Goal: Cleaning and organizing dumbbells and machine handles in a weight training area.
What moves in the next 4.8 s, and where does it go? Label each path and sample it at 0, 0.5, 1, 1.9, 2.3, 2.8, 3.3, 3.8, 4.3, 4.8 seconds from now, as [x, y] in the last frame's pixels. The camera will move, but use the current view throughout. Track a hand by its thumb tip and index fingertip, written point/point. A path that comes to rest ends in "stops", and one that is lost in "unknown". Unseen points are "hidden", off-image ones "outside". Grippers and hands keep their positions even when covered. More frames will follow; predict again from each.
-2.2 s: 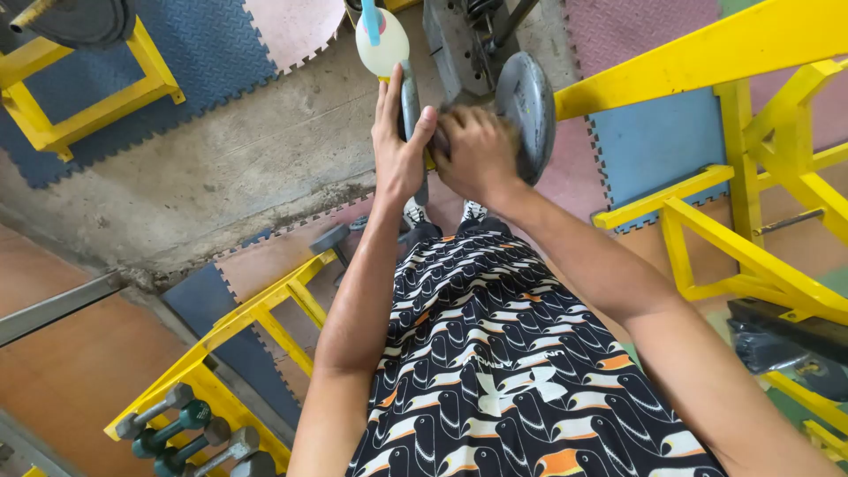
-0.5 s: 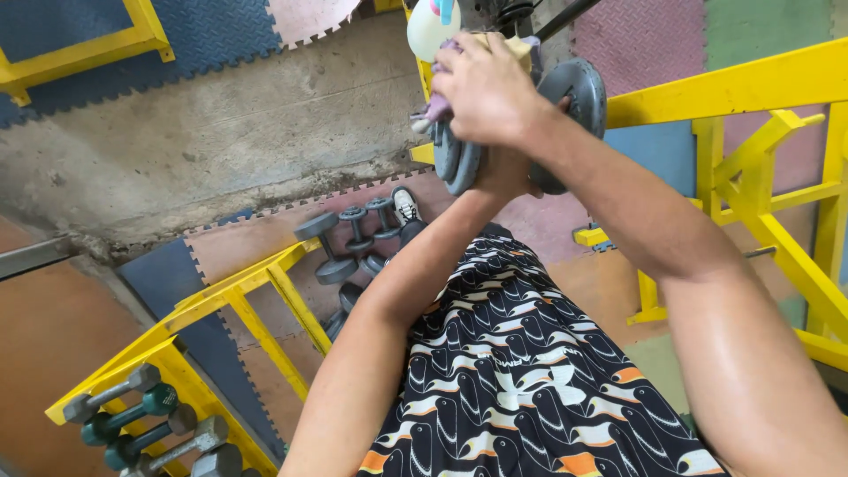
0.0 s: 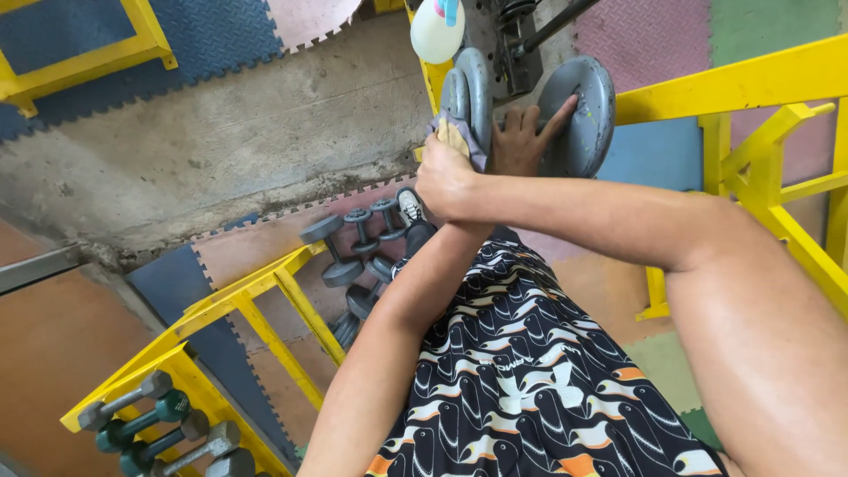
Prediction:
grey dumbbell with tapered plates: [519, 117] [521, 120] [520, 122] [513, 129] [507, 147] [443, 251] [464, 389] [474, 451] [429, 445] [385, 423]
purple cleaning cloth: [457, 138] [473, 70] [574, 194] [513, 182] [507, 243] [501, 309] [495, 365] [492, 432] [439, 432] [393, 413]
left hand: [552, 140]/[575, 96] [564, 145]/[576, 96] [529, 137]/[556, 88] [529, 141]/[519, 128] [521, 157]/[515, 150] [462, 244]/[454, 240] [461, 395]/[459, 387] [458, 457]/[460, 445] [408, 449]/[409, 437] [366, 425]/[367, 417]
right hand: [439, 187]/[446, 169] [429, 147]/[443, 99] [561, 190]/[572, 179] [512, 147]/[513, 163] [511, 163]/[492, 167] [467, 250]/[456, 238] [474, 366]/[470, 364] [478, 443]/[461, 440] [427, 441]/[415, 443] [384, 421]/[374, 422]

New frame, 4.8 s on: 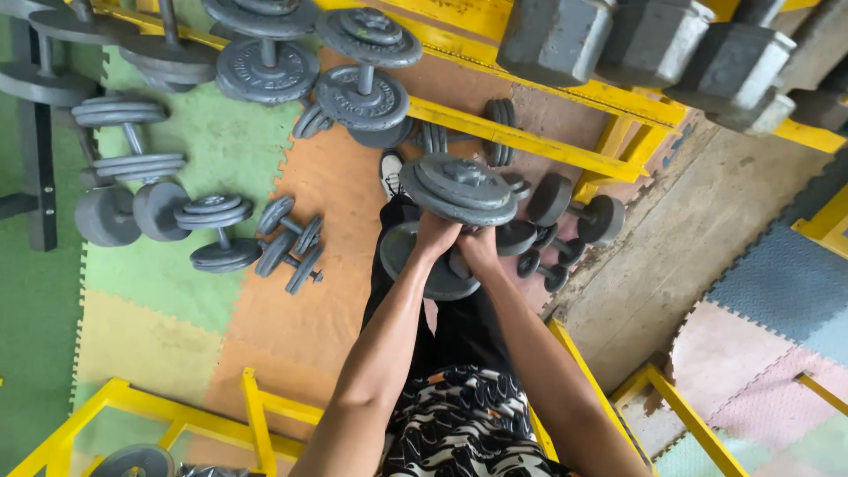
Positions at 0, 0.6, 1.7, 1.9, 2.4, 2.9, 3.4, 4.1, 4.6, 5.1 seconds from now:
grey dumbbell with tapered plates: [444, 225] [446, 121] [457, 110] [457, 110] [456, 103] [453, 104] [450, 100] [446, 106] stops
purple cleaning cloth: [460, 261] [445, 152] [466, 105] [466, 97] [462, 93] [461, 110] [470, 123] [355, 207] [293, 280] [282, 265]
left hand: [468, 207]/[462, 197] [464, 112]/[462, 103] [464, 94]/[467, 91] [466, 93]/[469, 93] [466, 94]/[464, 92] [459, 106]/[451, 96] [416, 129]/[411, 112] [338, 226]/[324, 219] [296, 292]/[295, 289] [294, 270]/[286, 270]
right hand: [451, 230]/[455, 208] [455, 120]/[453, 103] [460, 103]/[461, 93] [461, 99]/[461, 86] [456, 92]/[463, 81] [457, 110]/[463, 88] [462, 131]/[469, 107] [353, 219]/[350, 202] [293, 291]/[289, 276] [278, 273]/[280, 262]

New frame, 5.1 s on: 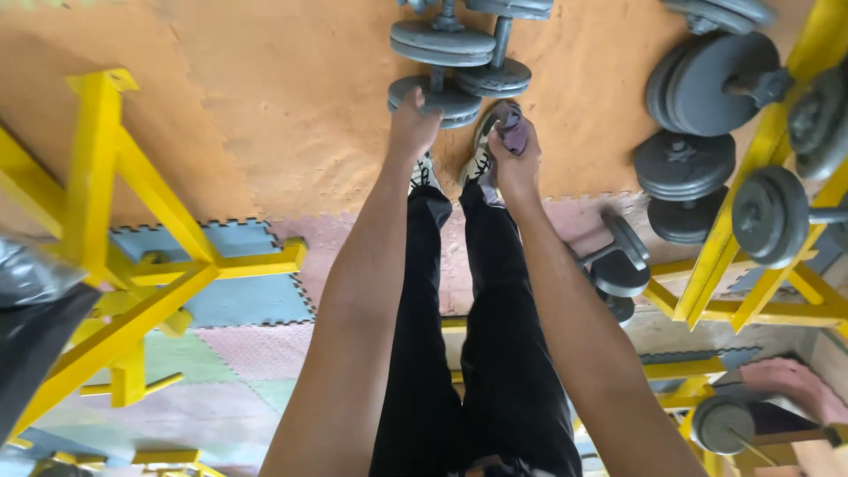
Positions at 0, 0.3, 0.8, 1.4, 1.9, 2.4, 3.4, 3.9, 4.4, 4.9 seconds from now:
grey dumbbell with threaded bar: [437, 74] [429, 84] [428, 95] [422, 95] [409, 118] [420, 205] outside outside outside outside
purple cleaning cloth: [510, 133] [492, 116] [484, 133] [479, 156] [482, 151] [500, 191] outside outside outside outside
left hand: [438, 107]/[414, 85] [441, 94]/[418, 73] [445, 90]/[419, 79] [439, 86]/[420, 78] [422, 107]/[412, 95] [431, 197]/[408, 174] outside outside outside outside
right hand: [492, 133]/[504, 117] [473, 117]/[482, 106] [469, 133]/[477, 122] [466, 158]/[472, 147] [469, 151]/[476, 143] [491, 186]/[482, 185] outside outside outside outside

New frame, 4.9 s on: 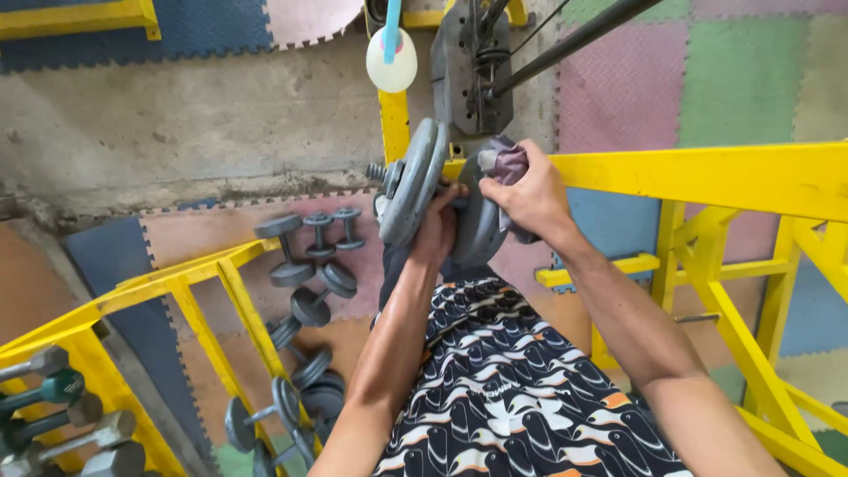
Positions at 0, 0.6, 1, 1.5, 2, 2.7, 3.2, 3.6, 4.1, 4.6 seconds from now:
grey dumbbell with threaded bar: [447, 193] [447, 184] [448, 177] [456, 182] [451, 181] stops
purple cleaning cloth: [507, 164] [488, 128] [488, 113] [486, 111] [516, 111] [497, 89] [462, 110] [489, 130] [500, 111] [470, 224]
left hand: [454, 188]/[446, 181] [446, 175]/[446, 167] [446, 174]/[449, 160] [428, 177]/[419, 143] [430, 153]/[424, 112] [428, 148]/[427, 111] [429, 149]/[429, 112] [431, 151]/[422, 111] [431, 150]/[427, 115] [430, 152]/[432, 116]
right hand: [485, 182]/[507, 162] [473, 148]/[488, 122] [477, 133]/[489, 111] [477, 131]/[491, 111] [504, 119]/[515, 88] [491, 94]/[484, 103] [458, 109]/[458, 95] [470, 189]/[462, 153] [456, 155]/[464, 137] [453, 244]/[454, 218]

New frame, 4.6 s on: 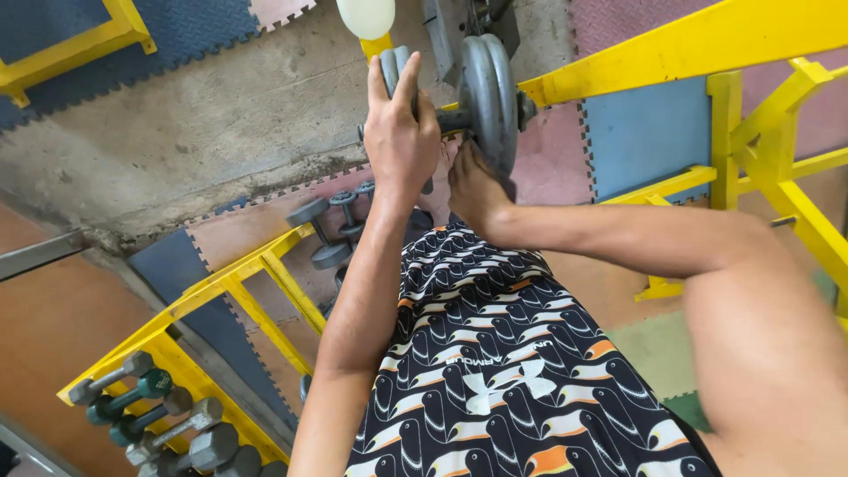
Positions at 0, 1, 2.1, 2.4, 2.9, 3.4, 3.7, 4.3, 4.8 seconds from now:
purple cleaning cloth: [485, 166] [527, 172] [546, 92] [541, 90] [536, 82] [546, 85] [446, 35] [459, 47] [469, 44]
right hand: [471, 191]/[468, 164] [516, 197]/[536, 149] [527, 109]/[532, 82] [532, 86]/[528, 77] [528, 78]/[515, 79] [530, 85]/[543, 79] [434, 67]/[476, 27] [494, 71]/[500, 39] [488, 73]/[493, 17]

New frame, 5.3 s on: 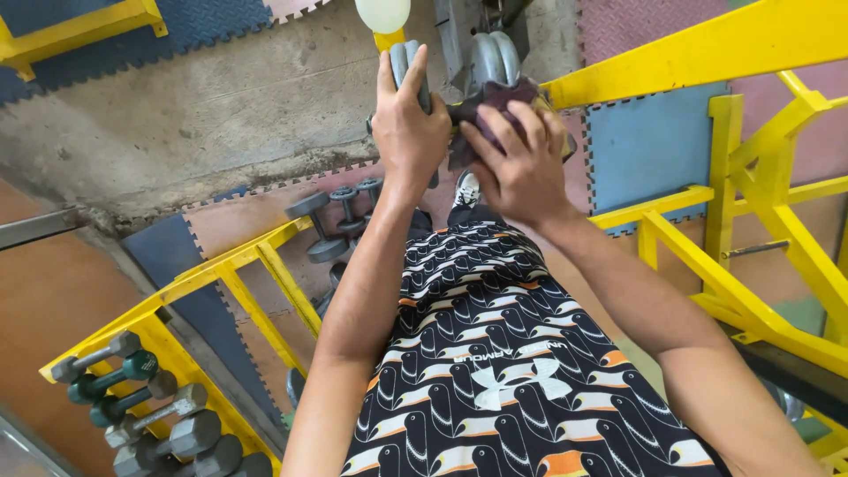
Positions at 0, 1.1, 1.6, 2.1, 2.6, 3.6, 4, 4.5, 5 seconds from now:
grey dumbbell with threaded bar: [452, 114] [454, 109] [450, 113] [452, 110] [444, 119] [460, 114] [469, 111] [479, 85] [478, 96]
purple cleaning cloth: [501, 111] [407, 71] [441, 194] [448, 91] [406, 15] [384, 67] [385, 77] [407, 116] [406, 138]
left hand: [429, 97]/[419, 43] [407, 83]/[382, 46] [398, 76]/[385, 45] [401, 78]/[387, 44] [398, 80]/[351, 51] [477, 135]/[471, 96] [477, 126]/[470, 87] [462, 115]/[449, 80] [477, 97]/[465, 64]
right hand: [470, 163]/[469, 125] [431, 48]/[420, 20] [451, 167]/[436, 170] [468, 83]/[453, 80] [394, 5]/outside [393, 85]/[373, 53] [398, 87]/[377, 69] [425, 193]/[429, 181] [393, 134]/[397, 118]

